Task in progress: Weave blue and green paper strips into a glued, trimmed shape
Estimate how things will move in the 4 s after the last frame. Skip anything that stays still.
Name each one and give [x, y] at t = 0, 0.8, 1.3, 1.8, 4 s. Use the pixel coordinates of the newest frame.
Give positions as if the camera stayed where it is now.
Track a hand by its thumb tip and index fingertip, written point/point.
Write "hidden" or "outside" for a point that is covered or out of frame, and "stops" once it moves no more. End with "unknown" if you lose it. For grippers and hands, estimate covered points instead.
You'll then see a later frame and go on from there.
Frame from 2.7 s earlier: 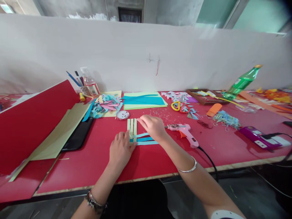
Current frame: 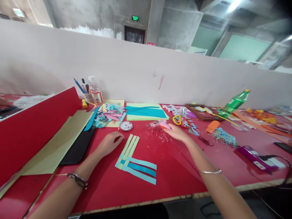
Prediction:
pink hot glue gun: [163, 125] [152, 129] stops
yellow and red handled scissors: [178, 120] [178, 120] [178, 120] [178, 120] [180, 107]
left hand: [123, 137]/[124, 140] [121, 146]/[130, 141] [123, 144]/[129, 143] [122, 144]/[127, 145] [117, 109]/[119, 116]
right hand: [166, 130]/[165, 129] [144, 104]/[145, 103] unknown

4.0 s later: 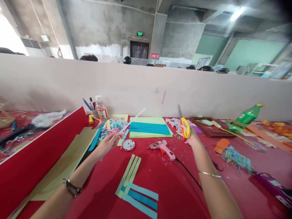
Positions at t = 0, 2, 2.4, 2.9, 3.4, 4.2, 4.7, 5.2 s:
yellow and red handled scissors: [184, 125] hidden [157, 143] [156, 142] [154, 141] [153, 146] [164, 131] [176, 138]
long translucent glue stick: [128, 125] hidden hidden [127, 127] [127, 127] [125, 132] [123, 135] [124, 150]

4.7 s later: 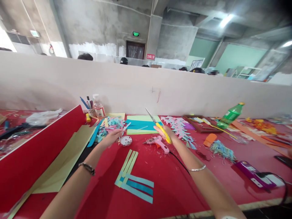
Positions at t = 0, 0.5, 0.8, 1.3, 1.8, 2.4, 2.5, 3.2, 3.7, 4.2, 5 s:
pink hot glue gun: [158, 142] [158, 142] [158, 142] [166, 137] [156, 142] [153, 144] [151, 145] [148, 143] [157, 147] [152, 147] [152, 147]
yellow and red handled scissors: [159, 127] [171, 134] [176, 138] stops
long translucent glue stick: [121, 132] [122, 145] [120, 143] [119, 141] [126, 162] [127, 166] [126, 162] [140, 150] [145, 162] [142, 159] [142, 159]
short translucent glue stick piece: [143, 128] [143, 128] [143, 128] [143, 128] [143, 128] [143, 128] [143, 128] [143, 128] [143, 128] [141, 127] [144, 116]
left hand: [124, 133]/[124, 136] [124, 146]/[125, 145] [122, 144]/[123, 146] [127, 142]/[129, 143] [138, 157]/[141, 154] [138, 158]/[139, 156] [136, 156]/[137, 155] [140, 152]/[139, 139] [121, 153]/[123, 144] [120, 157]/[124, 153] [119, 157]/[123, 153]

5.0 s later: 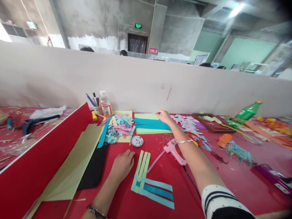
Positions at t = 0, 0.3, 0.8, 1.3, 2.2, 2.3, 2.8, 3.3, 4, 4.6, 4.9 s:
woven blue and green paper strips: [146, 183] [146, 183] [146, 181] [150, 181] [152, 183] [152, 182] [149, 180] [146, 179] [146, 176] [144, 174] [142, 173]
pink hot glue gun: [172, 148] [173, 150] [183, 147] [215, 159] [206, 165] [204, 163] [203, 162] [204, 163] [201, 162] [199, 162] [200, 164]
long translucent glue stick: [156, 161] [155, 161] [167, 146] [250, 171] [235, 172] [234, 170] [233, 169] [233, 170] [231, 166] [230, 166] [226, 172]
left hand: [131, 158]/[134, 154] [134, 159]/[136, 156] [138, 180]/[142, 169] [157, 191]/[158, 186] [153, 188]/[157, 180] [152, 185]/[155, 176] [147, 174]/[148, 167] [145, 162]/[148, 154] [145, 158]/[141, 158] [143, 157]/[140, 158] [140, 155]/[138, 154]
right hand: [157, 114]/[156, 114] [174, 146]/[177, 146] [187, 152]/[183, 146] [202, 157]/[196, 159] [196, 165]/[192, 167] [196, 165]/[192, 167] [195, 165]/[191, 167] [194, 165]/[190, 168] [193, 165]/[189, 169] [192, 165]/[188, 164] [194, 165]/[189, 162]

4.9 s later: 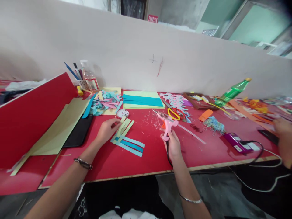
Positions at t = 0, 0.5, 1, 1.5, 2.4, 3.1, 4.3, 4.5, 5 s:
pink hot glue gun: [168, 125] [154, 108] [137, 121] [137, 122] [141, 120] [138, 121] [144, 116] [145, 116] [147, 115]
long translucent glue stick: [192, 134] [146, 103] [149, 109] [148, 109] [154, 107] [151, 107] [157, 105] stops
left hand: [121, 124]/[121, 124] [109, 144]/[111, 145] [110, 146]/[112, 147] stops
right hand: [168, 130]/[165, 129] [154, 114]/[153, 113] [137, 130]/[139, 126] [139, 131]/[139, 127] [144, 127]/[143, 122] [142, 128]/[141, 124] [147, 122]/[146, 117] [148, 122]/[147, 117] [150, 121]/[150, 116]

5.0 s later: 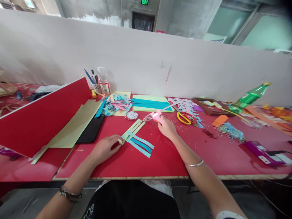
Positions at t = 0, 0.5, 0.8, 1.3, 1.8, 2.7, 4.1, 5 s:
woven blue and green paper strips: [134, 137] [133, 137] [134, 137] [135, 141] [134, 150] stops
pink hot glue gun: [156, 117] [157, 115] [160, 113] [169, 113] [166, 116] [166, 118] [165, 118] [162, 117]
long translucent glue stick: [168, 108] [169, 107] [171, 108] [182, 111] [176, 111] [175, 112] [178, 115] [174, 113]
left hand: [121, 145]/[122, 146] [121, 144]/[121, 145] [121, 143]/[121, 143] [125, 140]/[124, 141] [127, 133]/[126, 129] [128, 142]/[128, 145] [127, 139]/[133, 127] [127, 141]/[131, 128]
right hand: [159, 123]/[159, 118] [160, 122]/[160, 117] [159, 120]/[162, 115] [165, 119]/[169, 116] [163, 122]/[167, 120] [163, 122]/[167, 121] [163, 122]/[168, 121] [146, 129]/[134, 129]

